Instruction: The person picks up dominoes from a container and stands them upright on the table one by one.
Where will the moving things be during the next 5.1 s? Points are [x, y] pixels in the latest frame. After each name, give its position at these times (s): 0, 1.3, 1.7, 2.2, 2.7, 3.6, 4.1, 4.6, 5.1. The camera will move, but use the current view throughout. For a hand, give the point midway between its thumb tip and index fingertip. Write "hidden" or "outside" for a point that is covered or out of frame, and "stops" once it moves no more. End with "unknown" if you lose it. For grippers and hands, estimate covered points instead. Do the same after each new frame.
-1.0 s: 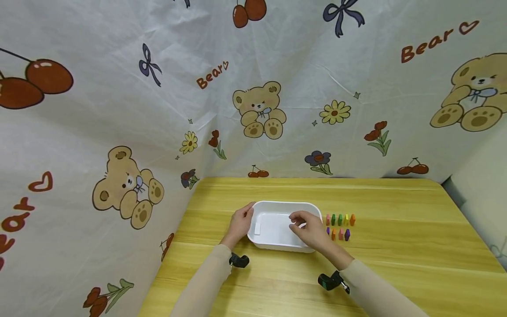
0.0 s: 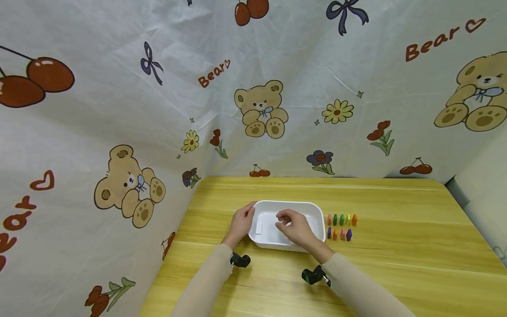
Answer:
right hand: [280, 222] [268, 223] [268, 225] [265, 225] [263, 226] [262, 229] stops

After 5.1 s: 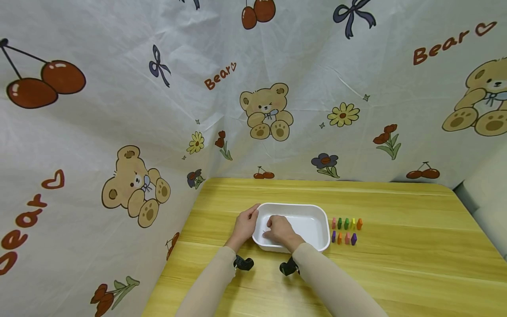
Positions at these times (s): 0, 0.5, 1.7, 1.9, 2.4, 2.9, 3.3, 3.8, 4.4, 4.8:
white domino: [266, 228] [268, 228] [268, 224] [269, 223] [269, 220] [274, 218] [278, 218] [285, 215] [295, 218] [301, 218]
right hand: [269, 233] [269, 233] [269, 227] [270, 226] [271, 222] [276, 221] [280, 221] [286, 220] [297, 222] [303, 223]

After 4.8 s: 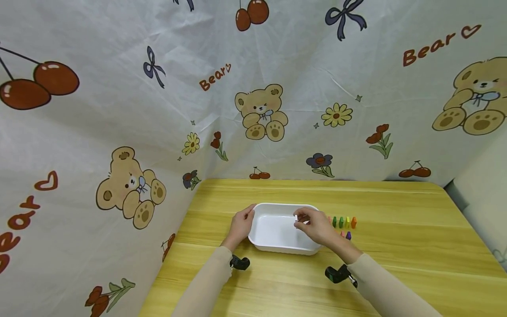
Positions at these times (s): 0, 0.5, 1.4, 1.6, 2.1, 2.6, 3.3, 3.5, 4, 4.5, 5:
white domino: [296, 217] [302, 219] [322, 218] [329, 217] [339, 216] [345, 218] [352, 221] [354, 223] [356, 228] [357, 232] [356, 235]
right hand: [298, 222] [304, 224] [323, 221] [330, 219] [340, 218] [346, 220] [353, 224] [355, 225] [358, 230] [359, 234] [358, 237]

